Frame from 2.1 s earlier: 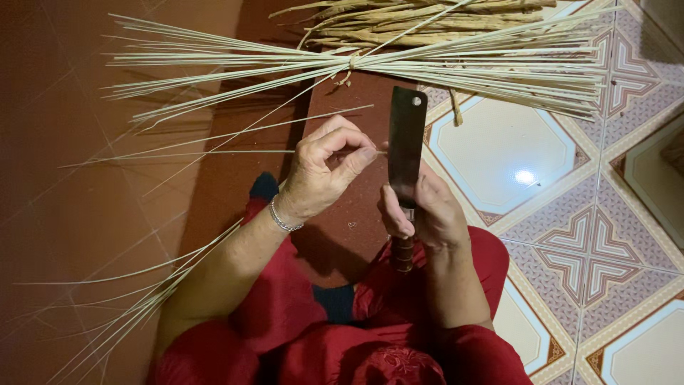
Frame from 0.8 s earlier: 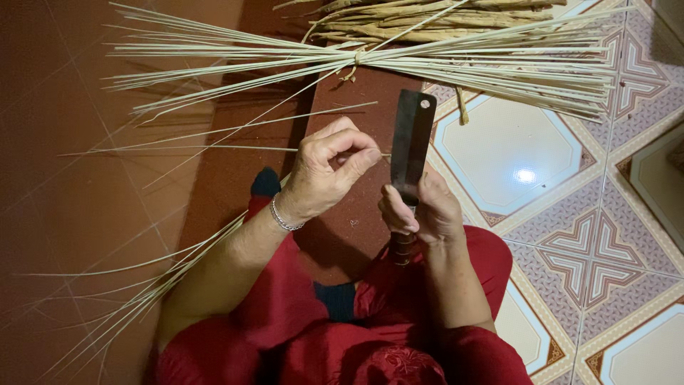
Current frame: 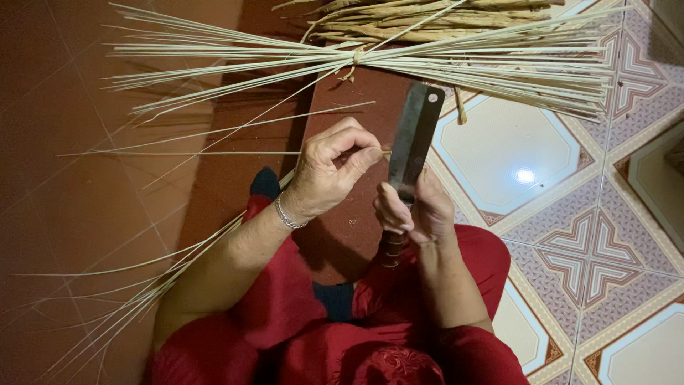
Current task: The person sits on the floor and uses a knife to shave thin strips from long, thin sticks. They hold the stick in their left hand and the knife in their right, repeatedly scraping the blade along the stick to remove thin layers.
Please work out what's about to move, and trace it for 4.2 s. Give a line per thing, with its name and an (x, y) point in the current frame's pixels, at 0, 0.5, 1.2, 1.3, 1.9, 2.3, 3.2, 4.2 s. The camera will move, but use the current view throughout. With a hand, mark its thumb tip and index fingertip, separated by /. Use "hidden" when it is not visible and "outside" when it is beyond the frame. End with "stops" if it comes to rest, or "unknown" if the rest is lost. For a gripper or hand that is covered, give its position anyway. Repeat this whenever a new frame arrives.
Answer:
cleaver knife with wooden handle: (407, 171) (406, 173) (399, 171) (406, 168) (396, 171) (421, 165) (427, 165) (417, 167)
thin pale bamboo stick: (254, 153) (254, 152) (252, 153) (259, 154) (268, 158) (292, 157) (328, 159) (360, 154)
left hand: (381, 151)/(378, 151) (381, 152)/(376, 149) (382, 157)/(379, 153) (377, 156)/(374, 151) (374, 158)/(366, 159) (367, 155)/(368, 153) (369, 156)/(366, 162) (367, 156)/(365, 160)
right hand: (429, 172)/(389, 154) (427, 177)/(390, 154) (419, 172)/(390, 151) (426, 170)/(398, 148) (416, 172)/(379, 158) (437, 163)/(409, 155) (446, 166)/(409, 139) (438, 158)/(403, 150)

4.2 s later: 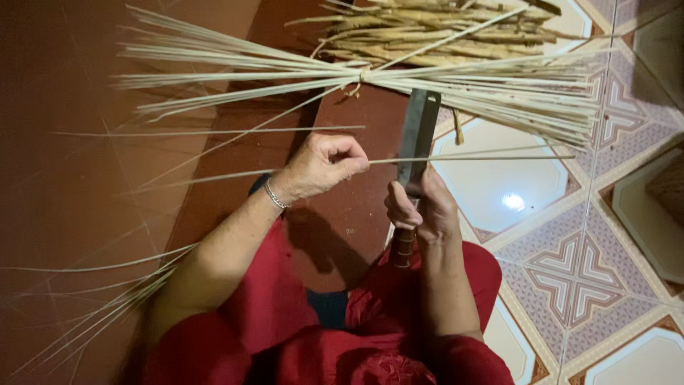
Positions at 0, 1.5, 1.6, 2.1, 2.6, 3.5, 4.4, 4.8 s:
cleaver knife with wooden handle: (413, 176) (400, 171) (400, 171) (385, 173) (376, 179) (397, 168) (373, 198) (372, 174)
thin pale bamboo stick: (358, 163) (370, 159) (410, 154) (373, 158) (368, 162) (359, 157) (381, 160) (391, 140)
left hand: (365, 165)/(362, 169) (348, 163)/(343, 166) (350, 163)/(345, 166) (354, 163)/(348, 166) (358, 164)/(351, 168) (351, 160)/(344, 163) (394, 163)/(395, 152) (379, 146)/(372, 146)
right hand: (433, 169)/(401, 161) (421, 162)/(389, 152) (419, 163)/(386, 153) (400, 160)/(373, 159) (392, 166)/(368, 167) (416, 156)/(377, 150) (372, 169)/(367, 184) (383, 156)/(365, 165)

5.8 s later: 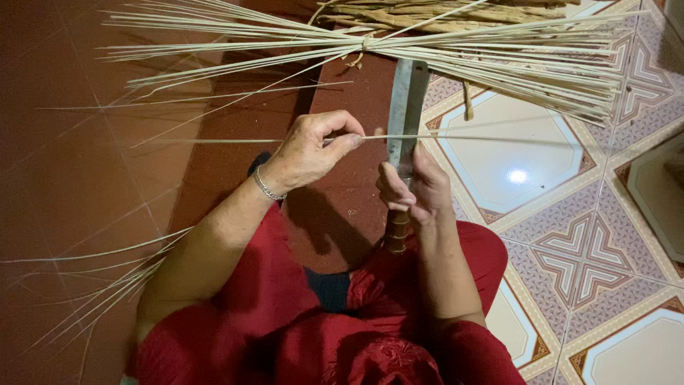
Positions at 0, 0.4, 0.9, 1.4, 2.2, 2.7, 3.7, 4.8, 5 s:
cleaver knife with wooden handle: (402, 153) (452, 142) (451, 145) (402, 165) (401, 229) (400, 290) (473, 147) (423, 132) (372, 141)
thin pale bamboo stick: (366, 138) (327, 104) (338, 105) (376, 149) (257, 303) (335, 256) (314, 154) (328, 125) (344, 127)
left hand: (361, 139)/(360, 138) (321, 108)/(319, 110) (331, 111)/(328, 110) (351, 150)/(350, 147) (252, 292)/(255, 284) (323, 252)/(310, 233) (308, 153)/(304, 151) (322, 124)/(313, 127) (338, 126)/(321, 129)
right hand: (423, 145)/(382, 132) (473, 136)/(436, 108) (477, 136)/(444, 110) (422, 156)/(386, 143) (361, 353)/(324, 338) (430, 289)/(381, 280) (500, 148)/(463, 128) (442, 130)/(408, 110) (384, 129)/(357, 120)

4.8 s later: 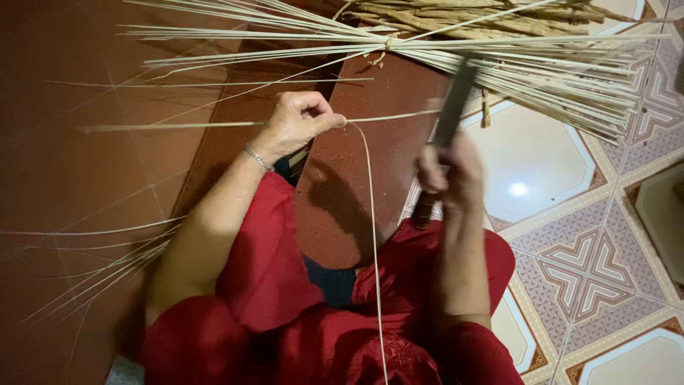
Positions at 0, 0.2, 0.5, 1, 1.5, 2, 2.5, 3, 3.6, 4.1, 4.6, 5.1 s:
cleaver knife with wooden handle: (445, 137) (392, 142) (380, 146) (390, 140) (396, 136) (406, 133) (400, 136) (395, 150) (399, 147) (398, 154) (377, 273) (336, 285)
thin pale bamboo stick: (348, 122) (364, 125) (370, 129) (358, 125) (345, 123) (334, 123) (362, 113) (396, 121) (385, 124) (386, 133) (326, 244) (308, 262)
left hand: (341, 121)/(332, 123) (357, 124)/(340, 126) (367, 129)/(342, 129) (351, 125)/(331, 128) (335, 123)/(318, 124) (322, 124)/(307, 125) (329, 121)/(322, 123) (379, 125)/(364, 129) (355, 131)/(348, 134) (352, 135)/(347, 135) (301, 221)/(296, 221) (280, 232)/(277, 236)
right hand: (464, 136)/(430, 114) (406, 131)/(378, 119) (394, 134)/(377, 137) (404, 131)/(389, 134) (409, 119)/(395, 124) (417, 113)/(407, 120) (414, 116)/(397, 122) (411, 135)/(387, 131) (418, 129)/(378, 123) (415, 147)/(382, 127) (393, 277)/(357, 253) (390, 295)/(349, 272)

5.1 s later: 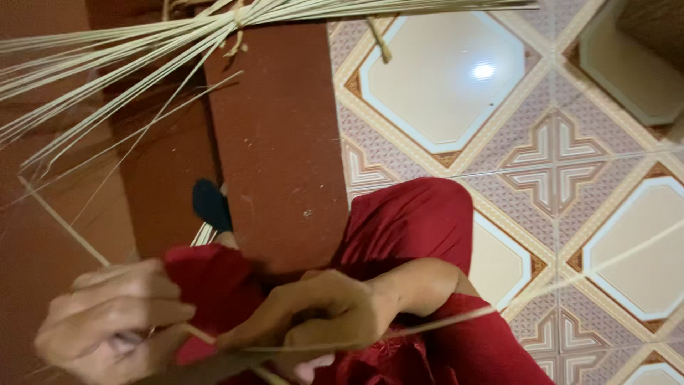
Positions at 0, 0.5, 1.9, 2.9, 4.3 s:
cleaver knife with wooden handle: (230, 361) (240, 349) (356, 87) (381, 52) (285, 116)
thin pale bamboo stick: (205, 338) (199, 326) (228, 144) (266, 95) (301, 75)
left hand: (175, 310)/(171, 317) (173, 326)/(164, 309) (196, 162)/(196, 160) (201, 141)/(193, 147) (229, 128)/(220, 134)
right hand: (298, 335)/(247, 332) (286, 328)/(235, 328) (380, 68)/(337, 68) (401, 25)/(374, 33) (283, 96)/(266, 103)

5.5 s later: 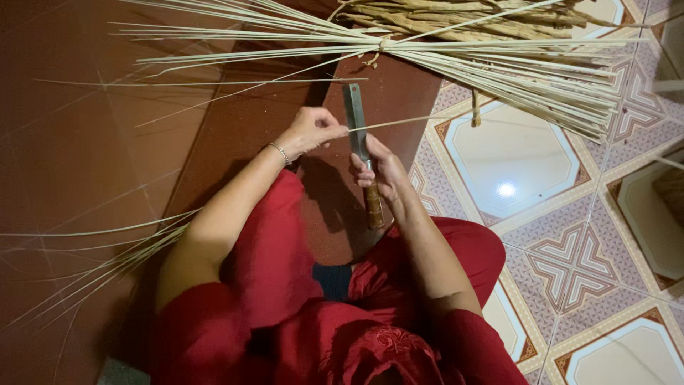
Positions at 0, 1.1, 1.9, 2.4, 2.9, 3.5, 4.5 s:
cleaver knife with wooden handle: (362, 153) (354, 168) (340, 176) (368, 175) (372, 187) (359, 197) (362, 164)
thin pale bamboo stick: (449, 118) (464, 137) (202, 163) (61, 177) (109, 221) (175, 203) hidden
left hand: (345, 131)/(336, 128) (423, 133)/(426, 138) (375, 13)/(373, 19) outside (87, 215)/(84, 211) (178, 195)/(180, 196) (264, 113)/(266, 113)
right hand: (369, 136)/(354, 137) (349, 154)/(346, 162) (335, 165)/(329, 162) (364, 161)/(361, 162) (367, 169)/(362, 173) (355, 180)/(349, 184) (365, 148)/(355, 147)

